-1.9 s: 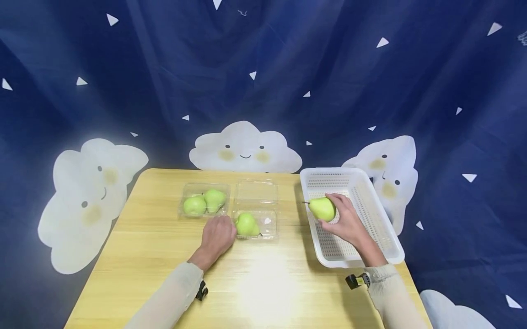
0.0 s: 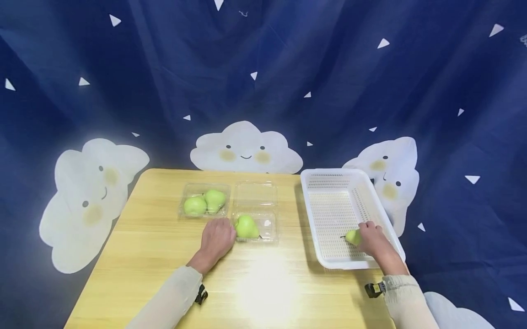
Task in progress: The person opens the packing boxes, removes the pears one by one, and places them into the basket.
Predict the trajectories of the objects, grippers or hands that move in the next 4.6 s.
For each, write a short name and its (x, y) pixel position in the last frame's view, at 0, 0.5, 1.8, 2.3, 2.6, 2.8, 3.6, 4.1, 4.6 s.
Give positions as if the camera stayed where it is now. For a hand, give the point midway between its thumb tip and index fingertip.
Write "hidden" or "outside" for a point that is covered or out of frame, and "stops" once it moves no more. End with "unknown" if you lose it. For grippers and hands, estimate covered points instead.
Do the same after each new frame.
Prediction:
right hand: (362, 238) (353, 224) (291, 203) (264, 215) (260, 218) (256, 220) (246, 225) (244, 226) (242, 226)

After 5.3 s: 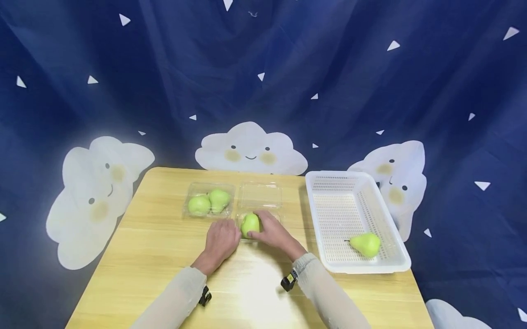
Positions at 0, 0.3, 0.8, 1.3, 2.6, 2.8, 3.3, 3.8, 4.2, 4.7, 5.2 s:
green pear: (251, 225) (253, 223) (262, 222) (275, 220) (336, 213) (341, 217) (342, 235) (340, 246) stops
right hand: (248, 223) (251, 222) (260, 221) (273, 220) (337, 212) (342, 217) (341, 234) (339, 246) (340, 245) (341, 242) (337, 230)

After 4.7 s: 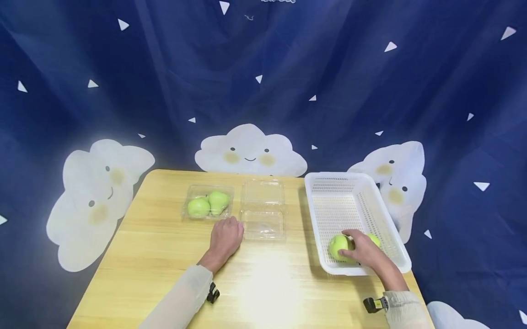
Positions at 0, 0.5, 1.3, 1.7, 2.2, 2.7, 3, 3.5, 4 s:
left hand: (235, 229) (230, 229) (216, 228) (205, 225) (194, 216) (181, 209) (177, 204) (178, 203) (176, 210)
right hand: (341, 244) (336, 231) (299, 212) (271, 210) (252, 208) (239, 206) (234, 207) (231, 215) (227, 221)

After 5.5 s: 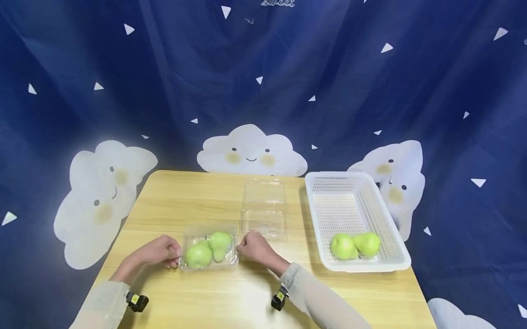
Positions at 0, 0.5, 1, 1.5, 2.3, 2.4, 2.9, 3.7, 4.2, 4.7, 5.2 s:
closed clear plastic box with two pears: (209, 249) (226, 260) (241, 251) (241, 249) (240, 242) (241, 242) (241, 241) stops
open clear plastic clamshell box: (264, 208) (269, 206) (275, 205) stops
left hand: (177, 258) (193, 267) (211, 255) (212, 250) (212, 247) (212, 248) (212, 248) (214, 255) stops
right hand: (241, 253) (261, 265) (273, 256) (274, 253) (271, 243) (270, 241) (235, 243) (225, 265) (228, 269) (225, 270) (224, 267)

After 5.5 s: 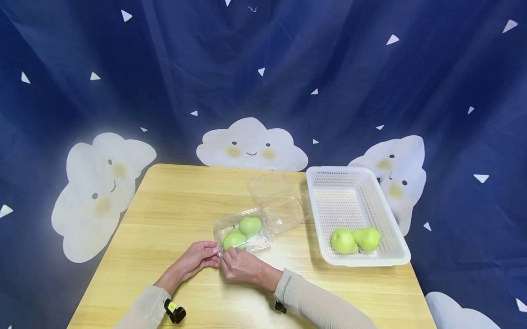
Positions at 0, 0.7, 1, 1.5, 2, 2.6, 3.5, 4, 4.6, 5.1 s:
right hand: (224, 261) (224, 257) (222, 256) (221, 249) (226, 254) (226, 254) (227, 254) (227, 252) (229, 256) (227, 260)

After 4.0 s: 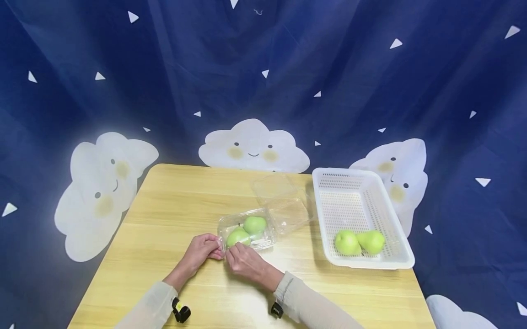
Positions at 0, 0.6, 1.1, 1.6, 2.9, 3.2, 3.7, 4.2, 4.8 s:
left hand: (218, 246) (221, 246) (220, 246) (219, 244) (212, 232) (208, 233) (212, 244) (228, 255) (247, 254)
right hand: (229, 253) (231, 256) (229, 260) (226, 253) (243, 249) (250, 247) (263, 245) (268, 245) (268, 244)

